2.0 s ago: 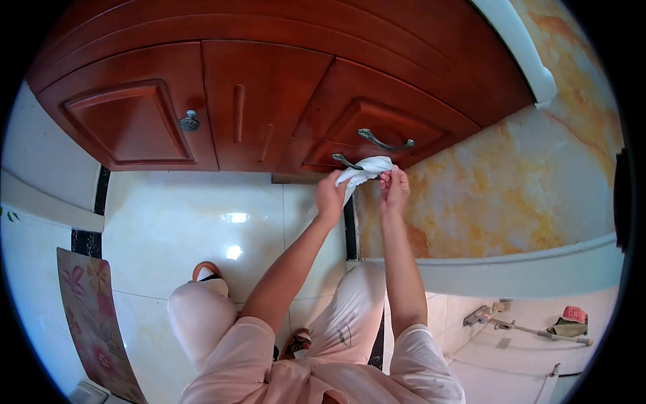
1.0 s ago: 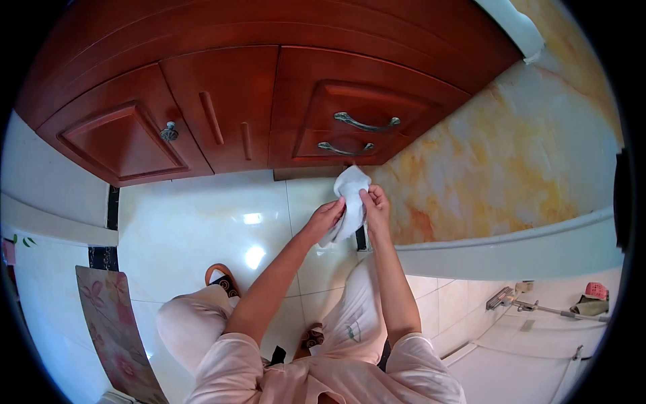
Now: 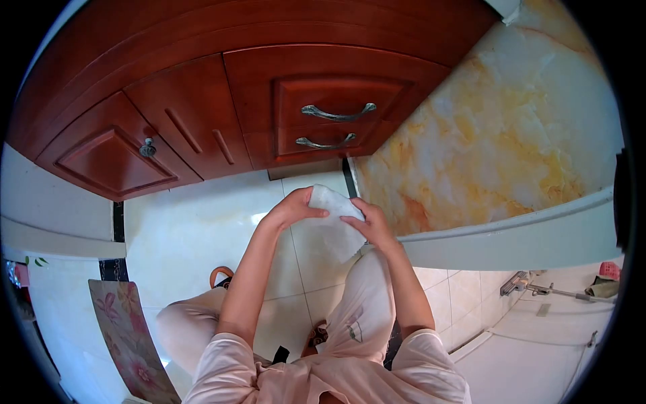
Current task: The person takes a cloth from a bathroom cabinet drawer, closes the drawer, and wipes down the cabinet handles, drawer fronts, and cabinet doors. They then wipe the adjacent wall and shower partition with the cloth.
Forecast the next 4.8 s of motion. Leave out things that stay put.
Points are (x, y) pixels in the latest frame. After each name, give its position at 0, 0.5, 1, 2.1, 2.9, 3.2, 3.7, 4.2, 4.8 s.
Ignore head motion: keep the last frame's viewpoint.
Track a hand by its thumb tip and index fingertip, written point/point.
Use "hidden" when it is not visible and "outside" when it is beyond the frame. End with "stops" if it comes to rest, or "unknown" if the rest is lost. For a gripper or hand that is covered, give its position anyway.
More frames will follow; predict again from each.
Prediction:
white cloth: (334, 215) (336, 185) (337, 190) (344, 210) (348, 215) (387, 133) (403, 117) (403, 89) (412, 89)
left hand: (329, 213)/(332, 201) (330, 187)/(322, 187) (337, 190)/(329, 189) (358, 210)/(357, 207) (364, 210)/(366, 206) (335, 164)/(335, 158) (255, 218)/(258, 214) (254, 198)/(251, 196) (244, 209)/(247, 208)
right hand: (343, 219)/(347, 207) (385, 198)/(382, 192) (388, 202)/(365, 208) (373, 201)/(349, 207) (368, 206)/(354, 195) (384, 141)/(403, 132) (408, 113)/(418, 112) (402, 86)/(417, 81) (414, 85)/(426, 84)

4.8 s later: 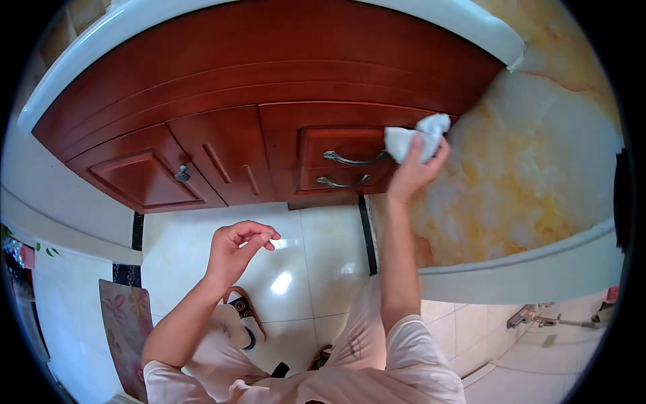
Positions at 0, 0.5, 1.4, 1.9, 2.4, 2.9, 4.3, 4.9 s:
white cloth: (417, 138) (432, 123) (312, 79) (451, 70) (463, 87) (435, 66) (278, 186) (264, 183)
left hand: (268, 237)/(271, 236) (262, 233)/(265, 245) (297, 255)/(290, 257) (287, 248)/(284, 247) (297, 246)/(288, 250) (297, 260)/(290, 260) (307, 281)/(297, 279) (293, 282)/(287, 278)
right hand: (419, 135)/(430, 134) (436, 123)/(448, 117) (268, 119)/(253, 88) (434, 53)/(462, 46) (457, 75)/(484, 70) (405, 74)/(422, 43) (277, 203)/(258, 197) (262, 200)/(244, 193)

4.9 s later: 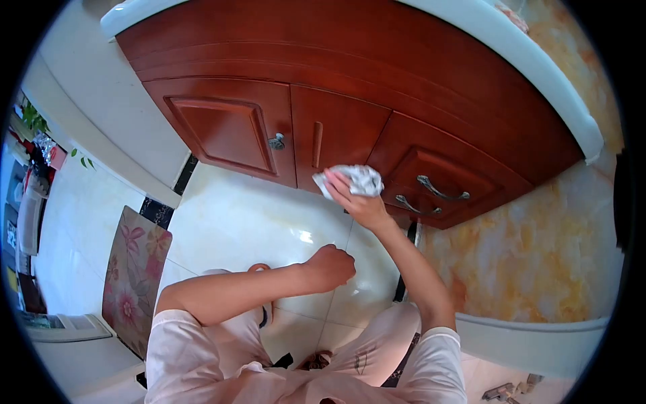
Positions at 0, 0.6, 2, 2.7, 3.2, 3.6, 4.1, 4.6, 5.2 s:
white cloth: (351, 181) (348, 135) (396, 69) (230, 57) (150, 85) (180, 74) (152, 73) (222, 110) (284, 164)
left hand: (340, 283)/(335, 277) (347, 231)/(344, 221) (408, 121)/(433, 78) (279, 78)/(238, 36) (148, 77)/(143, 77) (209, 73)/(168, 58) (171, 75)/(148, 64) (245, 130)/(231, 106) (292, 184)/(300, 167)
right hand: (343, 196)/(330, 183) (336, 160)/(319, 144) (515, 37)/(511, 8) (510, 32)/(506, 11) (503, 27)/(501, 8) (508, 30)/(508, 14) (511, 39)/(513, 27) (439, 81)/(444, 44) (331, 252)/(334, 238)

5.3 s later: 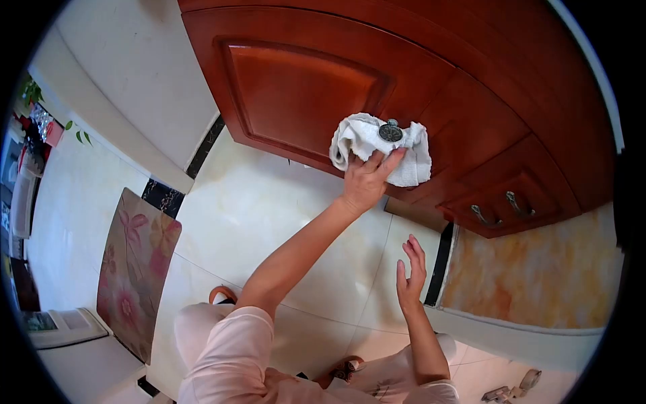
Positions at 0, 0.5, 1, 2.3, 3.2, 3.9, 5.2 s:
white cloth: (380, 147) (326, 172) (276, 146) (258, 146) (362, 189) (395, 225) (394, 196)
left hand: (381, 170)/(400, 150) (327, 187)/(331, 165) (282, 148)/(259, 143) (255, 140)/(257, 134) (366, 185)/(359, 177) (394, 242)/(390, 223) (319, 136)/(326, 146)
right hand: (401, 263)/(404, 248) (395, 265)/(398, 249) (393, 265)/(395, 249) (362, 265)/(363, 250) (375, 270)/(378, 256) (399, 249)/(408, 234) (394, 206)/(409, 199)

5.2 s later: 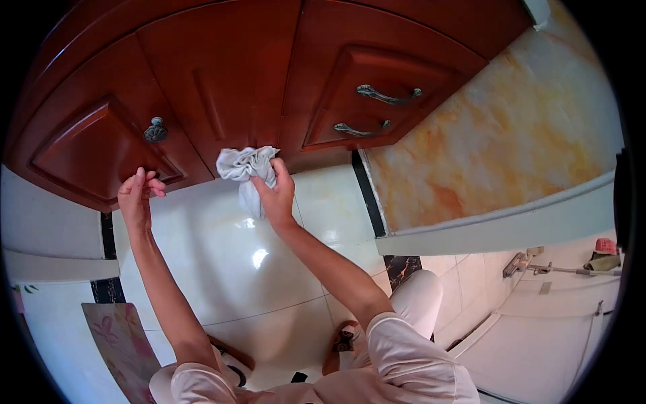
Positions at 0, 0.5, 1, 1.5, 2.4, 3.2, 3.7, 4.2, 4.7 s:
white cloth: (247, 170) (369, 152) (385, 68) (282, 166) (197, 2) (81, 101) (50, 122) (65, 167) (74, 175)
left hand: (139, 170)/(153, 172) (141, 168)/(154, 173) (139, 168)/(153, 172) (140, 168)/(153, 173) (131, 178)/(148, 178) (95, 196)/(110, 189) (93, 203)/(104, 195) (79, 234)/(86, 221) (85, 227)/(74, 218)
right hand: (253, 179)/(264, 163) (375, 147)/(382, 143) (362, 101)/(406, 81) (298, 172)/(302, 155) (210, 46)/(167, 4) (105, 109)/(62, 119) (70, 125)/(43, 124) (82, 169)/(50, 167) (97, 178)/(67, 160)

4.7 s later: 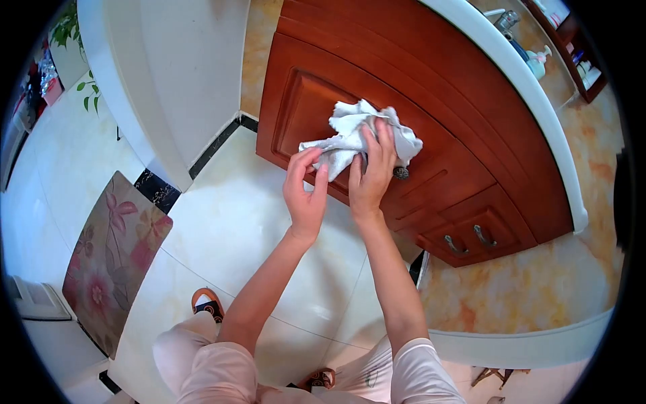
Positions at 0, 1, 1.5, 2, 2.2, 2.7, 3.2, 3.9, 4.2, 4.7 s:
white cloth: (357, 138) (322, 174) (294, 204) (314, 223) (305, 212) (260, 181) (291, 64) (274, 107) (264, 149) (346, 216)
left hand: (326, 166)/(321, 152) (288, 182)/(275, 171) (301, 188)/(315, 185) (289, 204)/(298, 204) (272, 187)/(276, 184) (235, 166)/(250, 148) (311, 56)/(274, 34) (265, 99)/(259, 88) (252, 142)/(254, 135) (328, 206)/(331, 205)
right hand: (359, 155)/(367, 128) (346, 142)/(345, 149) (312, 193)/(319, 176) (336, 201)/(329, 205) (341, 186)/(332, 188) (351, 221)/(346, 205) (491, 169)/(499, 151) stops

